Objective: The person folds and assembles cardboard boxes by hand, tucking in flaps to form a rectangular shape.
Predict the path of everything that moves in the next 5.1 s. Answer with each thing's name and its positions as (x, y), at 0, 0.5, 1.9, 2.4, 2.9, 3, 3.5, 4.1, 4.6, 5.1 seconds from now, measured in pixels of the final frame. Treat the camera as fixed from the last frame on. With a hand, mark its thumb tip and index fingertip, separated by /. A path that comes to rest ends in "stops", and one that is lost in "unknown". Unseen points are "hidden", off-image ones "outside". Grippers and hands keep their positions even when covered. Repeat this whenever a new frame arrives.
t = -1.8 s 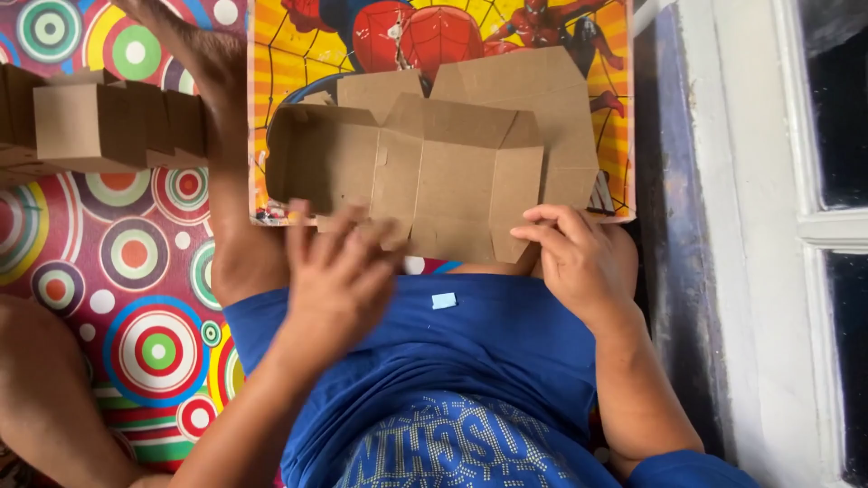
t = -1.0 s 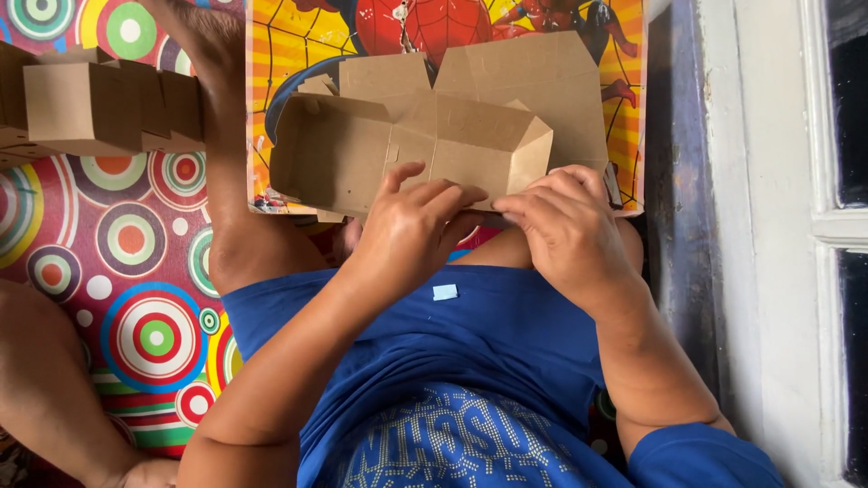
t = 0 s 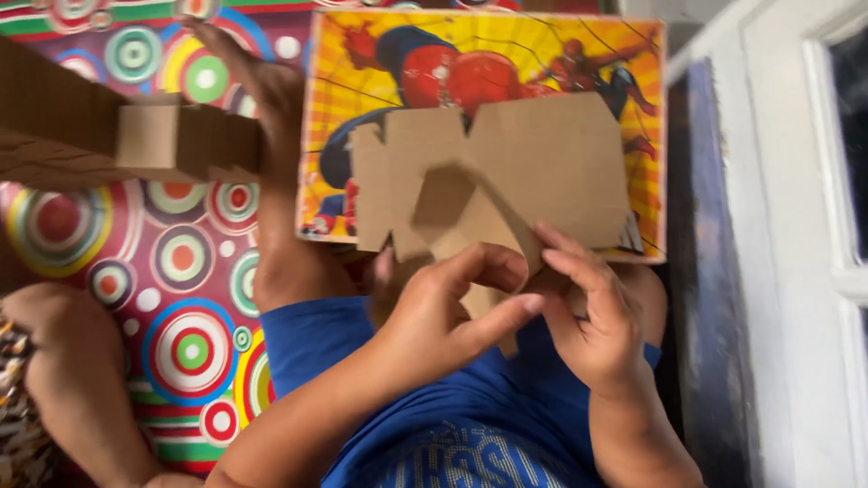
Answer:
partly folded brown cardboard box: (477, 237) (498, 250) (507, 265) (508, 269) (510, 274) (508, 272) (494, 285) (485, 298) (506, 289) (566, 313)
left hand: (541, 308)/(525, 274) (473, 251)/(485, 272) (509, 296)/(503, 304) (523, 309)/(501, 309) (534, 316)/(510, 311) (528, 310)/(514, 312) (531, 322)/(531, 311) (529, 310)/(532, 315) (531, 421)/(551, 381) (476, 299)/(496, 295)
right hand: (524, 287)/(546, 250) (494, 292)/(528, 263) (547, 302)/(545, 301) (541, 305)/(553, 309) (553, 308)/(556, 310) (555, 306)/(556, 310) (553, 306)/(551, 310) (546, 314)/(549, 302) (566, 242)/(572, 242) (530, 231)/(523, 225)

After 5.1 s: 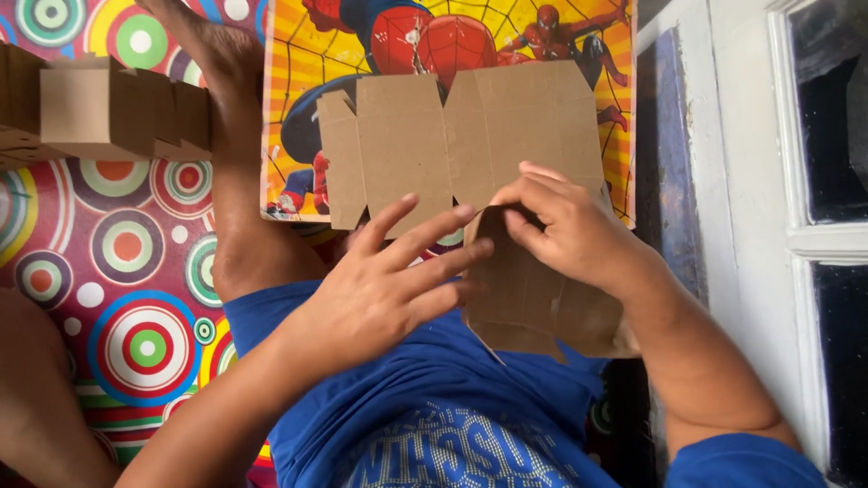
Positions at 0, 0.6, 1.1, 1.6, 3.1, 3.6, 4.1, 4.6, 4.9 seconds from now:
partly folded brown cardboard box: (542, 296) (564, 249) (515, 256) (514, 263) (523, 264) (524, 276) (506, 271) (552, 252) (551, 251)
left hand: (454, 288)/(474, 283) (461, 265)/(455, 247) (452, 239)/(449, 252) (452, 232)/(446, 254) (478, 304)/(512, 281) (465, 303)/(480, 243) (482, 303)/(486, 274) (476, 292)/(473, 279) (484, 297)/(448, 248)
right hand: (504, 214)/(497, 208) (545, 256)/(548, 237) (522, 260)/(532, 259) (521, 274)/(535, 279) (525, 292)/(514, 306) (561, 320)/(551, 312) (516, 275)/(509, 276) (504, 266)/(500, 267) (505, 267)/(510, 267)

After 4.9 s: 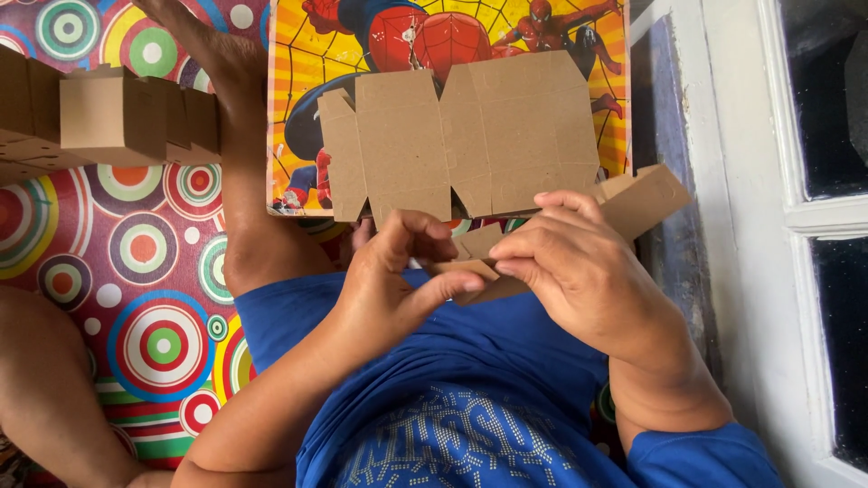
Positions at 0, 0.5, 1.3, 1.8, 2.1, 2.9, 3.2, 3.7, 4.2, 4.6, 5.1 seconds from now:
partly folded brown cardboard box: (542, 241) (505, 262) (525, 263) (529, 264) (531, 266) (534, 272) (532, 272) stops
left hand: (479, 288)/(443, 242) (441, 246)/(434, 254) (484, 321)/(496, 300) (478, 315)/(473, 320) (481, 316)/(474, 323) (478, 320)/(476, 333) (483, 332)/(472, 341) (490, 328)/(470, 338) (479, 334)/(465, 331) (471, 337)/(467, 340) (474, 336)/(476, 334)
right hand: (498, 259)/(502, 258) (530, 245)/(509, 268) (520, 321)/(507, 333) (509, 326)/(499, 334) (510, 332)/(496, 339) (506, 332)/(496, 344) (490, 336)/(489, 347) (488, 333)/(490, 351) (498, 331)/(492, 332) stops

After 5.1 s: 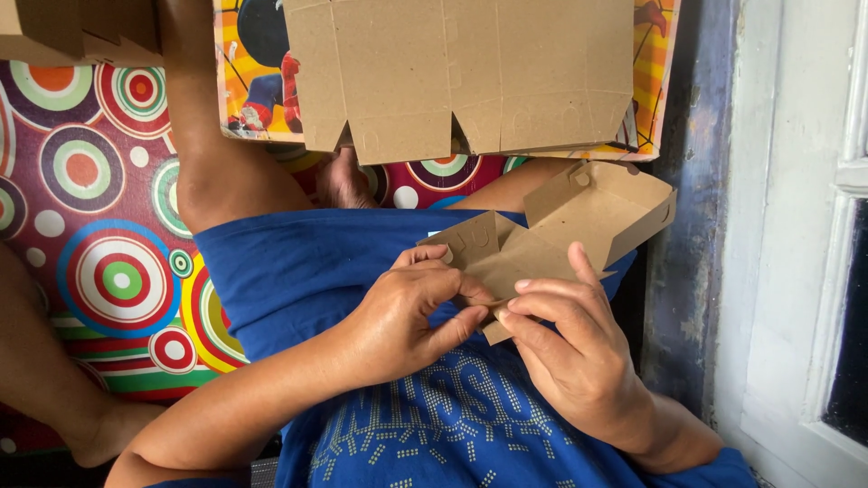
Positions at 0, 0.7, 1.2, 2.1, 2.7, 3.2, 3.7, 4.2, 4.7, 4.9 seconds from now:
partly folded brown cardboard box: (553, 241) (539, 243) (543, 246) (454, 151) (389, 115) (376, 115) (390, 111) (388, 107) (388, 103) (381, 105)
left hand: (483, 314)/(486, 312) (485, 318)/(490, 315) (493, 323)/(505, 321) (570, 310)/(554, 301) (530, 135)/(514, 144) (521, 140)/(510, 147) (517, 145)/(503, 152) (519, 153)/(506, 155) (512, 157)/(502, 154) (511, 158)/(501, 155)
right hand: (513, 314)/(504, 317) (518, 318)/(514, 320) (520, 320)/(519, 325) (768, 407)/(650, 294) (546, 125)/(548, 131) (522, 123)/(530, 127) (534, 136)/(546, 145) (530, 143)/(544, 152) (524, 142)/(538, 131) (518, 136)/(524, 127)

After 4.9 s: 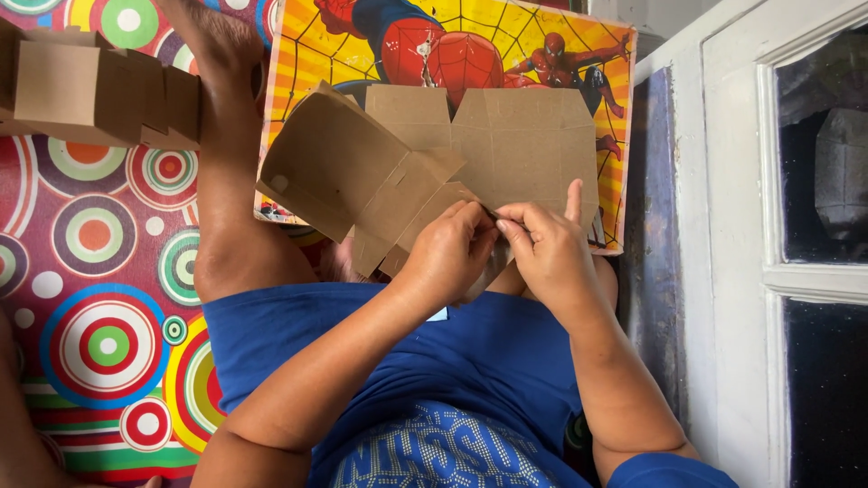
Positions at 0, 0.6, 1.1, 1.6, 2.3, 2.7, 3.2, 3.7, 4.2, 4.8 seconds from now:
partly folded brown cardboard box: (384, 190) (413, 186) (416, 186) (441, 177) (475, 272) (479, 285) (482, 294) (481, 298) (466, 281) (467, 313)
left hand: (492, 238)/(483, 235) (429, 267)/(421, 236) (427, 257)/(411, 254) (419, 245)/(418, 215) (441, 326)/(463, 319) (439, 312)/(455, 305) (434, 325)/(436, 322) (448, 370)/(449, 360) (485, 319)/(474, 296) (505, 311)/(501, 303)
right hand: (498, 221)/(503, 215) (499, 209)/(506, 195) (496, 164)/(493, 142) (518, 188)/(523, 168) (506, 286)/(490, 267) (501, 306)/(502, 293) (502, 306)/(511, 308) (485, 314)/(501, 321) (498, 333)/(504, 320) (502, 360)/(524, 338)

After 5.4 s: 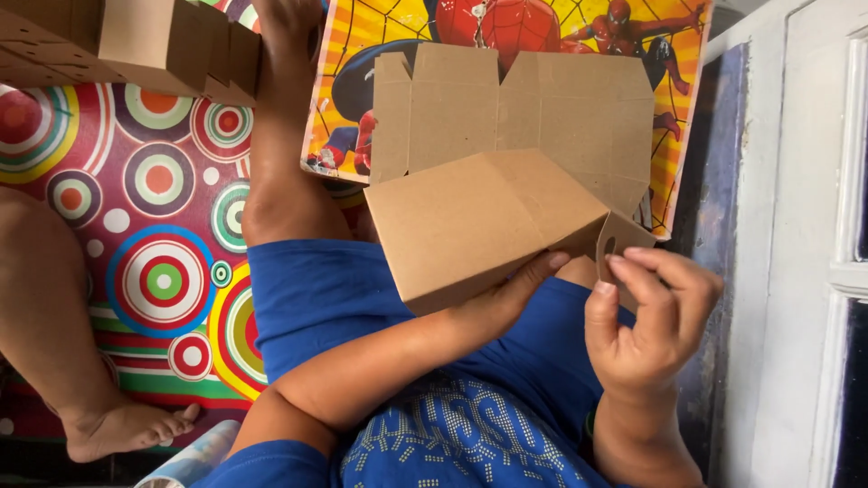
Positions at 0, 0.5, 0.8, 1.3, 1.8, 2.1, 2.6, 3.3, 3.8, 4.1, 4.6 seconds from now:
partly folded brown cardboard box: (495, 228) (475, 214) (480, 221) (491, 217) (481, 216) (491, 216) (492, 224) (485, 232) (469, 243) (473, 251) (469, 273)
left hand: (560, 256)/(573, 230) (561, 239)/(553, 216) (561, 236)/(542, 208) (569, 227)/(567, 218) (579, 244)/(561, 224) (574, 255)/(568, 233) (596, 258)/(594, 232) (583, 242)/(579, 221) (467, 249)/(469, 236) (462, 254)/(463, 240) (455, 250)/(455, 238)
right hand: (613, 280)/(617, 262) (582, 240)/(580, 234) (585, 240)/(588, 238) (587, 243)/(595, 249) (579, 241)/(598, 248) (578, 253)/(597, 262) (591, 253)/(599, 261) (588, 257)/(608, 267) (590, 269)/(603, 260) (601, 268)/(603, 263) (600, 262)/(598, 259)

